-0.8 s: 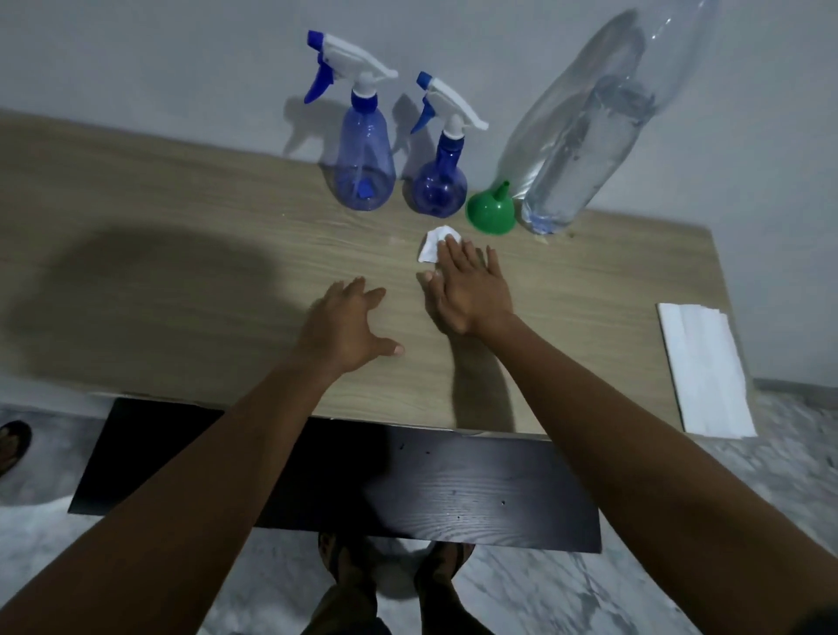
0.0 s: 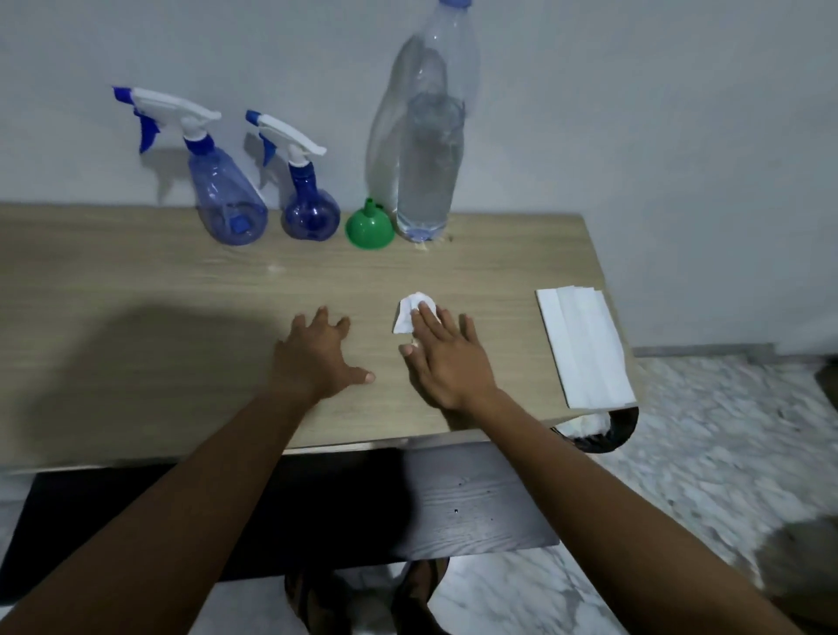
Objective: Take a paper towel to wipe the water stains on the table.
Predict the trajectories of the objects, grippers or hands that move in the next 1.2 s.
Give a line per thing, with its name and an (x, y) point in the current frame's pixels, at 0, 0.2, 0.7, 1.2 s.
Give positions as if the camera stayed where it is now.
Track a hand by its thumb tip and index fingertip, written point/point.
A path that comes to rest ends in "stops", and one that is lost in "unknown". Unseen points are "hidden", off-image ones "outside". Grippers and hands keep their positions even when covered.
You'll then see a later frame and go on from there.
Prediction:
small crumpled white paper towel: (414, 313) (426, 334) (435, 379) (595, 342)
left hand: (375, 376)/(349, 315) (405, 402)/(381, 335) (403, 402)/(383, 336) (531, 398)/(516, 340)
right hand: (409, 343)/(418, 312) (435, 359)/(430, 343) (441, 395)/(443, 384) (612, 354)/(615, 355)

